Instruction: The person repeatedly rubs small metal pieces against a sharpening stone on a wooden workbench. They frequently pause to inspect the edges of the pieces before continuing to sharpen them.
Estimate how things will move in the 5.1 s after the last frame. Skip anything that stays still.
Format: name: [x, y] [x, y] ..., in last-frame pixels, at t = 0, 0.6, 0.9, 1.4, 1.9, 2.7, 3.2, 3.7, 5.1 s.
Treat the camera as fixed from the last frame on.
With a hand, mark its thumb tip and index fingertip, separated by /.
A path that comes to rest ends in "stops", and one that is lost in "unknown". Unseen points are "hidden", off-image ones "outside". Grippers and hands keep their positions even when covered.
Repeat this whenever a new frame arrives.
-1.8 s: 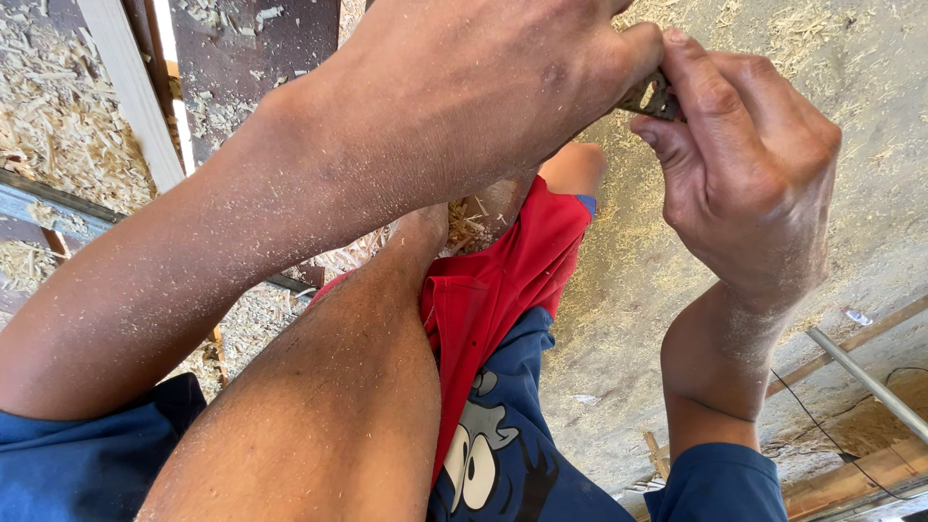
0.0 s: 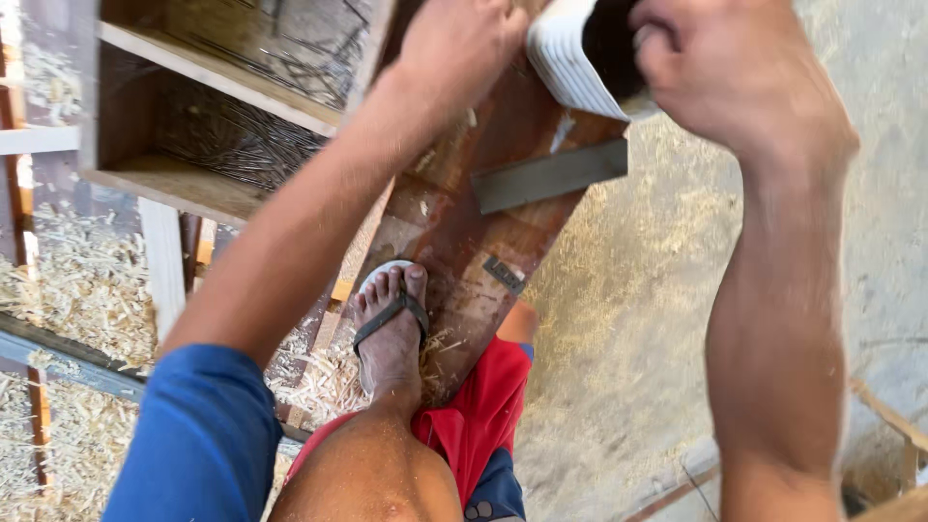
slotted silver metal planer blade: hidden [586, 173] [614, 207] [573, 195] [556, 192] [565, 210] [517, 181] [517, 199] [508, 195]
right hand: [672, 44]/[654, 26] [591, 188]/[599, 178] [626, 205]/[634, 189] [546, 232]/[587, 191] [518, 236]/[567, 202] [531, 242]/[566, 217] [506, 200]/[520, 180] [511, 198]/[525, 179] [505, 204]/[521, 182]

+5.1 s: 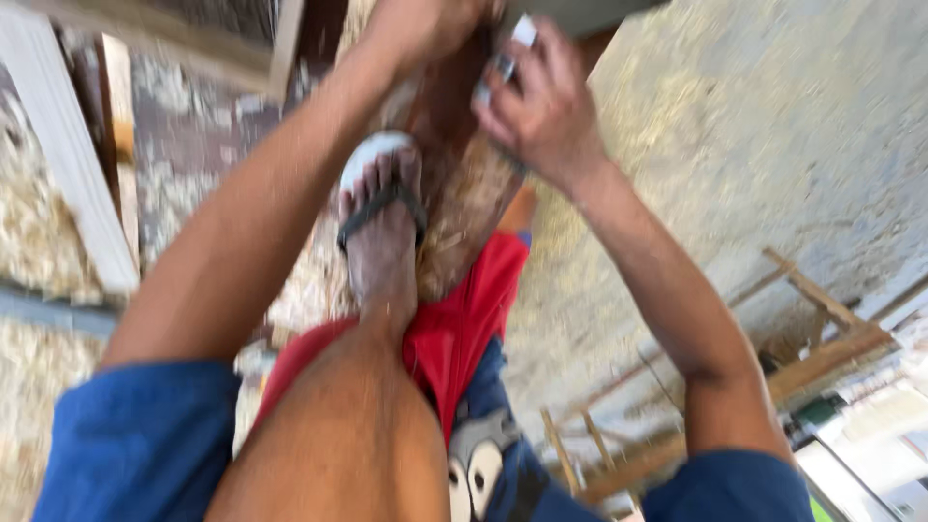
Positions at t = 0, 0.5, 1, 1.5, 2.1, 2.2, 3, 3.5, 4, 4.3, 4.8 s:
slotted silver metal planer blade: [503, 64] [519, 33] [536, 28] [523, 32] [561, 10] [526, 3] [501, 61] [497, 47] [519, 20] [520, 45] [522, 21]
right hand: [498, 77]/[522, 44] [519, 52]/[532, 28] [532, 35]/[546, 9] [523, 37]/[539, 15] [517, 50]/[538, 19] [503, 65]/[526, 37] [505, 85]/[517, 61] [491, 79]/[498, 62] [513, 80]/[521, 68] [513, 58]/[532, 34] [520, 37]/[536, 12]

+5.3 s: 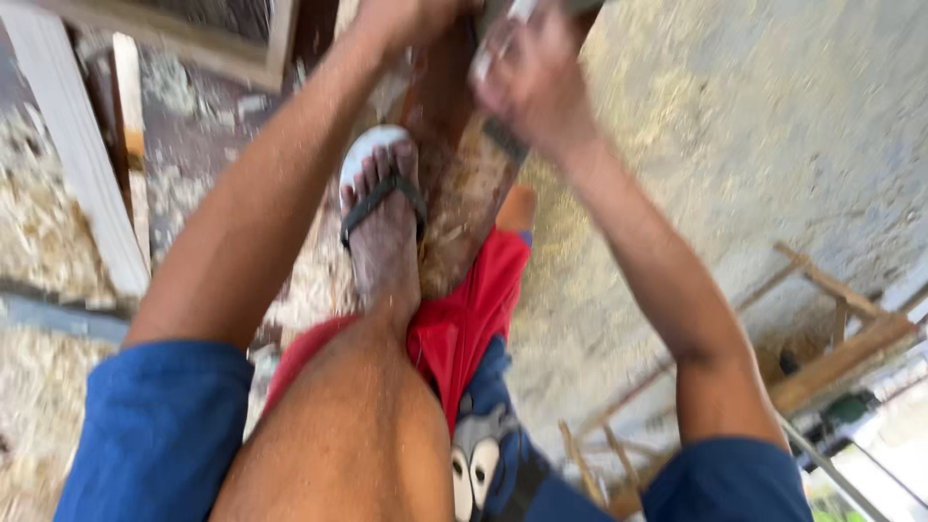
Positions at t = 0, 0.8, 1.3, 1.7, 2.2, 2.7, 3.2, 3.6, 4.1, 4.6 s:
slotted silver metal planer blade: [502, 36] [592, 198] [590, 221] [587, 220] [588, 231] [592, 230] [570, 234] [568, 227] [541, 138] [512, 25]
left hand: [467, 21]/[460, 28] [533, 193]/[555, 147] [537, 244]/[571, 199] [530, 236]/[571, 200] [549, 234]/[576, 203] [552, 240]/[587, 209] [582, 233]/[610, 196] [558, 221]/[579, 183] [498, 138]/[509, 113] [469, 33]/[459, 10]
right hand: [492, 61]/[502, 46] [640, 204]/[598, 191] [631, 222]/[585, 204] [626, 224]/[587, 209] [627, 229]/[596, 226] [628, 222]/[598, 222] [609, 233]/[547, 173] [614, 224]/[566, 212] [561, 137]/[542, 134] [501, 54]/[530, 3]

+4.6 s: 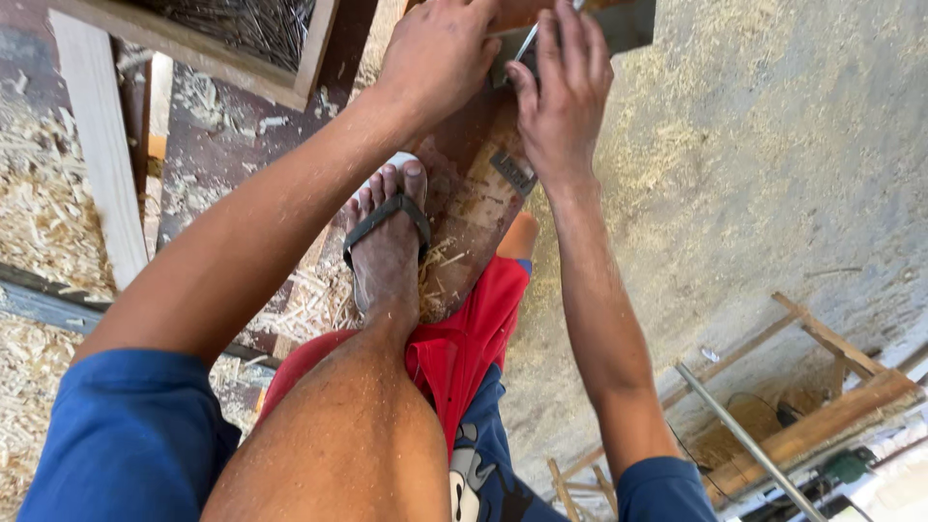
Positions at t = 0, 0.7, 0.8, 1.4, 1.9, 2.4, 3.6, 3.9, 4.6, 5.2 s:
slotted silver metal planer blade: [534, 38] hidden hidden hidden [570, 42] [548, 55] [568, 34] [566, 25] [537, 49] [521, 58]
left hand: [491, 43]/[483, 20] [492, 27]/[488, 15] [488, 38]/[487, 31] [489, 37]/[487, 36] [488, 55]/[488, 50] [489, 54]/[488, 47] [493, 38]/[491, 27] [487, 36]/[486, 24] [484, 49]/[486, 41] [482, 41]/[485, 31]
right hand: [521, 65]/[553, 18] [536, 32]/outside [523, 58]/[541, 17] [521, 66]/[537, 19] [521, 76]/[555, 23] [518, 80]/[551, 28] [528, 68]/[561, 16] [526, 66]/[561, 12] [518, 90]/[552, 36] [524, 82]/[548, 28]

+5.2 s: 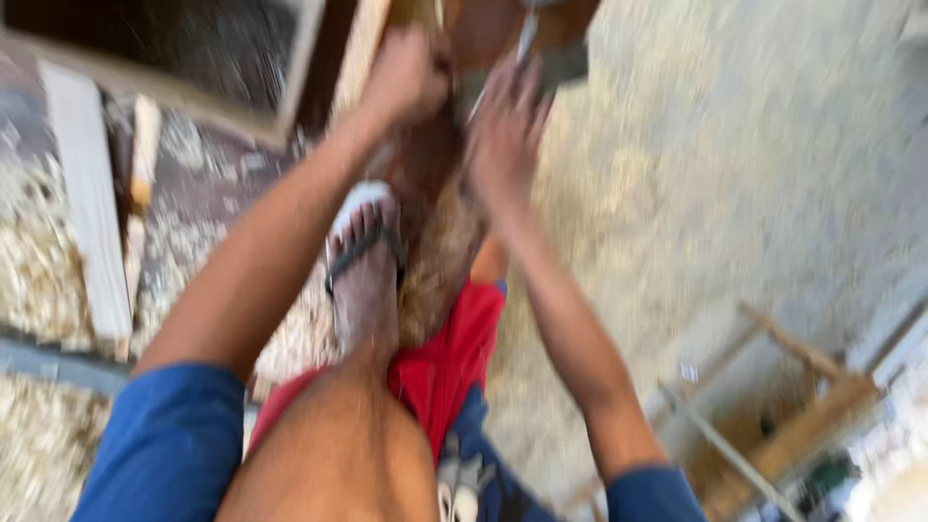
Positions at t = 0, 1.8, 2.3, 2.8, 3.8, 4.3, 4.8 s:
slotted silver metal planer blade: [483, 99] [500, 116] [502, 92] [503, 109] [480, 89] [478, 92] [458, 107]
left hand: [448, 86]/[450, 78] [496, 118]/[498, 123] [489, 104]/[506, 103] [491, 111]/[507, 109] [437, 66]/[430, 58] [446, 75]/[436, 66] [441, 75]/[436, 73]
right hand: [487, 119]/[504, 73] [590, 64]/[582, 57] outside/[624, 9] [472, 161]/[506, 110] [464, 119]/[476, 98] [462, 119]/[475, 101] [450, 138]/[459, 121]

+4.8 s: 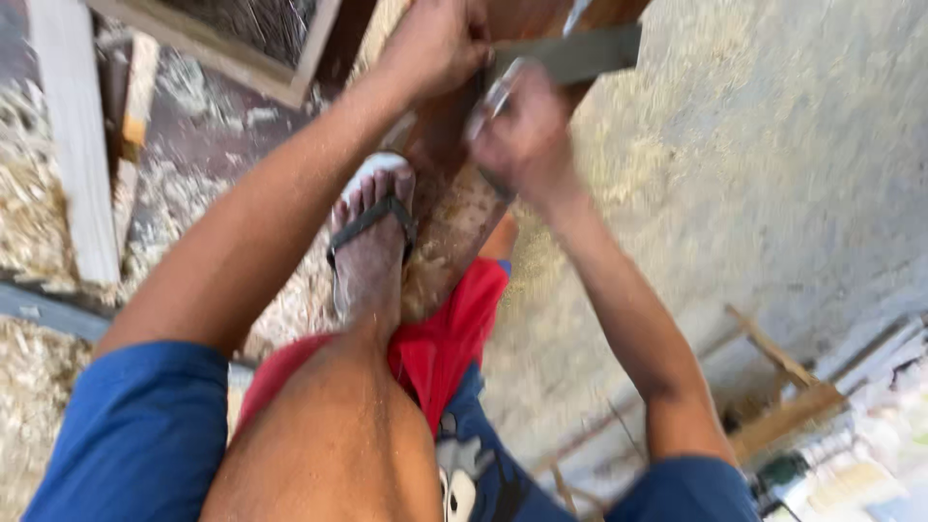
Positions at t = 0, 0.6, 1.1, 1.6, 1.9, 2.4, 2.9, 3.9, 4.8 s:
slotted silver metal planer blade: [496, 99] [505, 121] [515, 109] [534, 82] [566, 48] [546, 66] [537, 68] [495, 112] [509, 97]
right hand: [483, 131]/[495, 115] [487, 128]/[506, 107] [507, 105]/[519, 90] [522, 84]/[532, 67] [524, 87]/[538, 71] [505, 99]/[522, 80] [504, 91]/[527, 74] [479, 125]/[496, 107] [490, 119]/[507, 106]

